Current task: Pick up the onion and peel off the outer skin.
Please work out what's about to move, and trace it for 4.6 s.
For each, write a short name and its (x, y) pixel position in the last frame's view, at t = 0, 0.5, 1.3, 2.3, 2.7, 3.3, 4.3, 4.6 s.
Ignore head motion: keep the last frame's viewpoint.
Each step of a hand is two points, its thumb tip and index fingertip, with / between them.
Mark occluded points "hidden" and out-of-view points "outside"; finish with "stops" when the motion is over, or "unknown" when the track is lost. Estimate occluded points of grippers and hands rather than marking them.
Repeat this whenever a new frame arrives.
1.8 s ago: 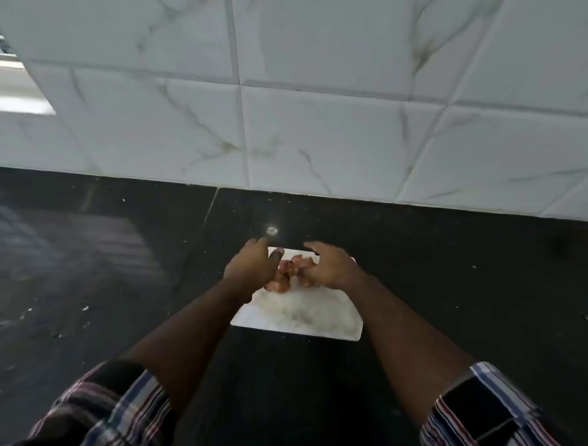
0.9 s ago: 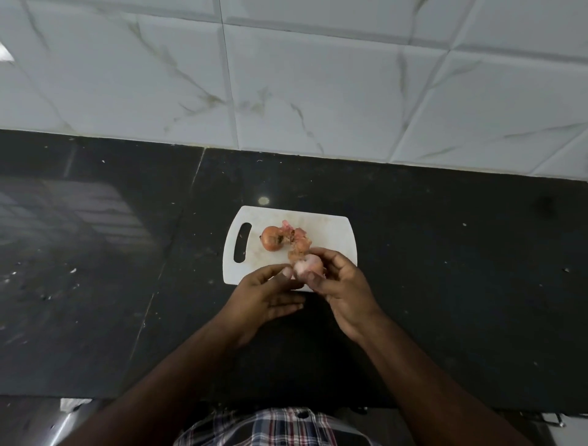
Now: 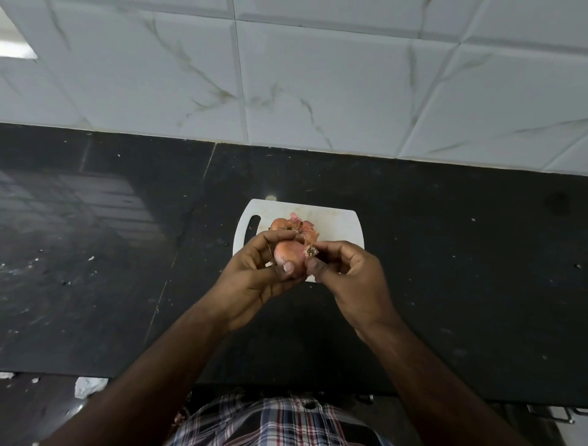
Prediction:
small red onion: (291, 257) (298, 259) (295, 290) (271, 285) (278, 287) (285, 282) (276, 281) (281, 283)
left hand: (295, 269)/(298, 239) (307, 272)/(302, 241) (290, 280)/(304, 275) (264, 270)/(286, 276) (271, 260)/(288, 275) (275, 259)/(294, 265) (269, 258)/(286, 279) (274, 267)/(289, 274)
right hand: (307, 260)/(311, 242) (318, 249)/(316, 229) (312, 281)/(309, 266) (308, 288)/(307, 272) (289, 275)/(282, 265) (302, 270)/(295, 260) (293, 297)/(293, 292) (300, 287)/(301, 263)

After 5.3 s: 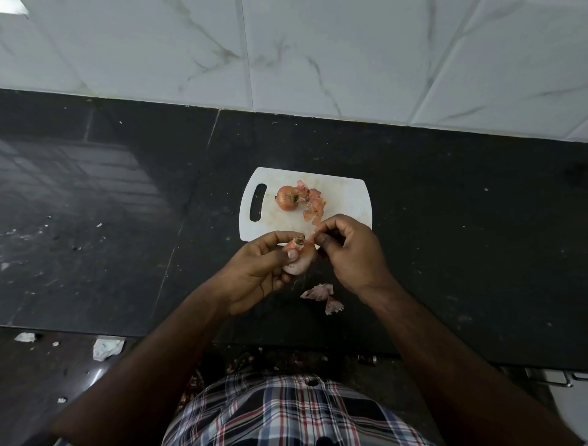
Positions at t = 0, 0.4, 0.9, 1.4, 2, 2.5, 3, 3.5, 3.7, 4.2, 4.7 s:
small red onion: (298, 257) (290, 250) (289, 251) (291, 254) (290, 254) (292, 253) (297, 262) (282, 256) (285, 253) (293, 253) (287, 254)
left hand: (297, 255)/(304, 241) (291, 249)/(299, 236) (281, 245)/(295, 233) (290, 252)/(298, 230) (287, 252)/(295, 234) (285, 241)/(297, 231) (293, 252)/(305, 244) (272, 240)/(289, 236) (276, 246)/(289, 235) (285, 249)/(298, 238) (280, 244)/(293, 237)
right hand: (319, 235)/(315, 234) (299, 248)/(293, 225) (303, 243)/(300, 236) (296, 244)/(292, 225) (323, 245)/(319, 246) (313, 247)/(305, 240) (314, 266)/(308, 256) (328, 252)/(313, 239) (293, 254)/(286, 236) (310, 242)/(304, 241) (312, 250)/(306, 233)

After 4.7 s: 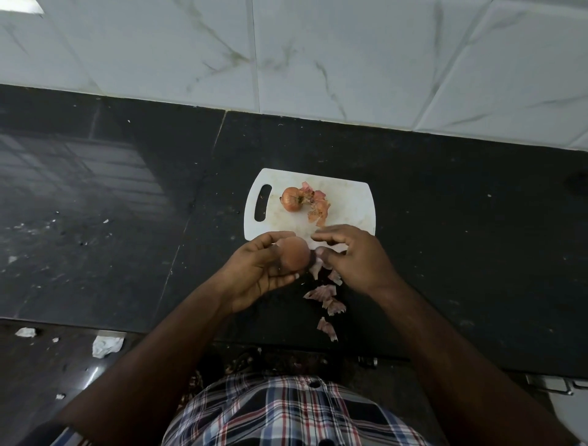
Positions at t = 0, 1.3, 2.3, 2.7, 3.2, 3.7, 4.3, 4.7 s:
small red onion: (292, 254) (288, 252) (287, 243) (294, 237) (296, 233) (294, 236) (301, 246) (304, 253)
left hand: (286, 243)/(298, 238) (287, 253)/(295, 232) (284, 242)/(296, 227) (288, 232)/(304, 223) (287, 226)/(304, 220) (293, 235)/(305, 223) (300, 258)/(306, 227) (305, 261)/(310, 235)
right hand: (317, 250)/(311, 234) (303, 251)/(299, 227) (298, 254)/(300, 222) (309, 241)/(308, 235) (306, 240)/(313, 236) (314, 230)/(312, 218) (304, 236)/(299, 218) (316, 234)/(309, 232)

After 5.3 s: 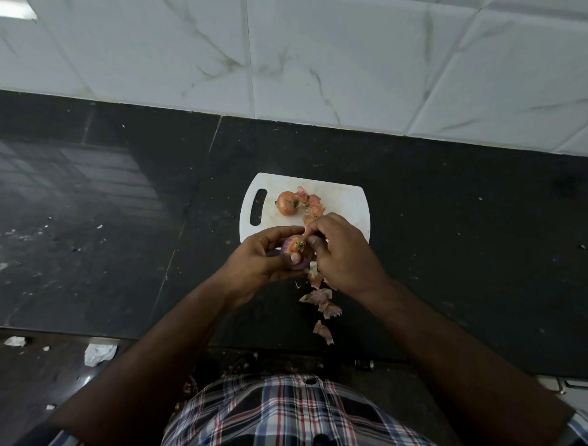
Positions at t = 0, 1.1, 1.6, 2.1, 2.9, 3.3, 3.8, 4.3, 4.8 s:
small red onion: (296, 252) (296, 242) (298, 248) (293, 242) (292, 246) (293, 246) (287, 241) (289, 247) (290, 252)
left hand: (301, 259)/(304, 235) (307, 262)/(304, 226) (308, 263)/(310, 228) (297, 253)/(300, 227) (293, 264)/(299, 229) (296, 264)/(298, 230) (286, 242)/(295, 225) (291, 252)/(295, 231) (283, 247)/(296, 239)
right hand: (312, 237)/(305, 235) (309, 254)/(314, 245) (315, 257)/(313, 240) (323, 242)/(314, 236) (310, 245)/(309, 239) (313, 251)/(314, 238) (326, 255)/(317, 247) (303, 250)/(305, 244) (316, 252)/(312, 245)

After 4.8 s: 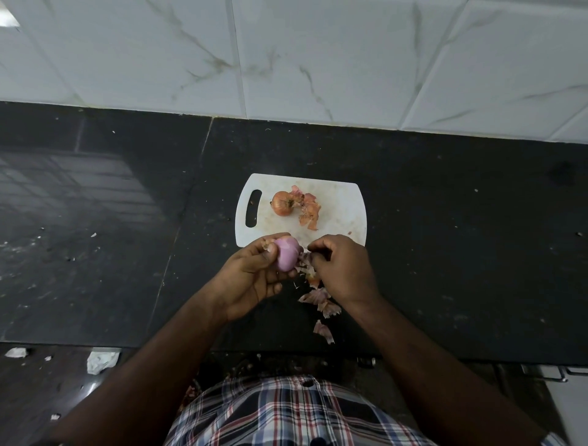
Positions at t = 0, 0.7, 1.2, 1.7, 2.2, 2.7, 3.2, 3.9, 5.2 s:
small red onion: (286, 253) (287, 254) (289, 258) (291, 259) (296, 262) (296, 256) (292, 255) (293, 247) (287, 247)
left hand: (279, 248)/(292, 239) (281, 247)/(296, 237) (289, 250)/(299, 237) (290, 253)/(300, 240) (295, 254)/(304, 242) (297, 252)/(302, 237) (293, 254)/(299, 234) (285, 248)/(294, 229) (291, 250)/(289, 233)
right hand: (312, 252)/(308, 245) (296, 255)/(295, 233) (299, 259)/(297, 235) (304, 256)/(297, 238) (314, 250)/(304, 242) (312, 246)/(307, 237) (311, 244)/(312, 228) (318, 235)/(310, 228) (302, 251)/(308, 260)

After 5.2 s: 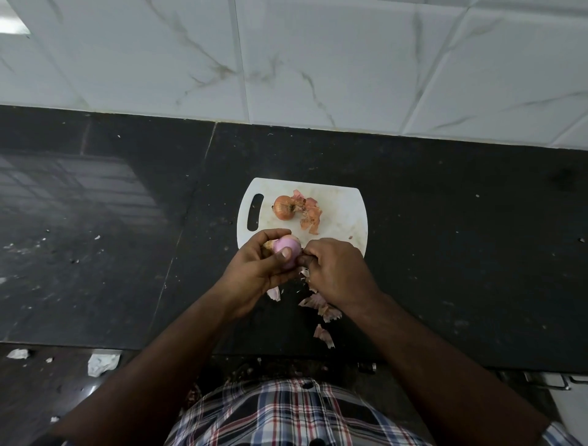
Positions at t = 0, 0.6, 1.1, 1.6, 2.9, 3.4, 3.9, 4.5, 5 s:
small red onion: (288, 251) (272, 238) (291, 240) (304, 242) (293, 240) (297, 243) stops
left hand: (292, 254)/(291, 237) (285, 242)/(276, 225) (286, 225)/(297, 236) (292, 223)/(311, 235) (290, 236)/(294, 225) (308, 266)/(298, 225) (303, 266)/(301, 227) stops
right hand: (303, 255)/(309, 264) (305, 260)/(304, 266) (294, 249)/(301, 223) (323, 219)/(314, 227) (303, 236)/(307, 233) (297, 236)/(299, 219) (305, 236)/(302, 227) (299, 250)/(301, 228) (309, 258)/(304, 231)

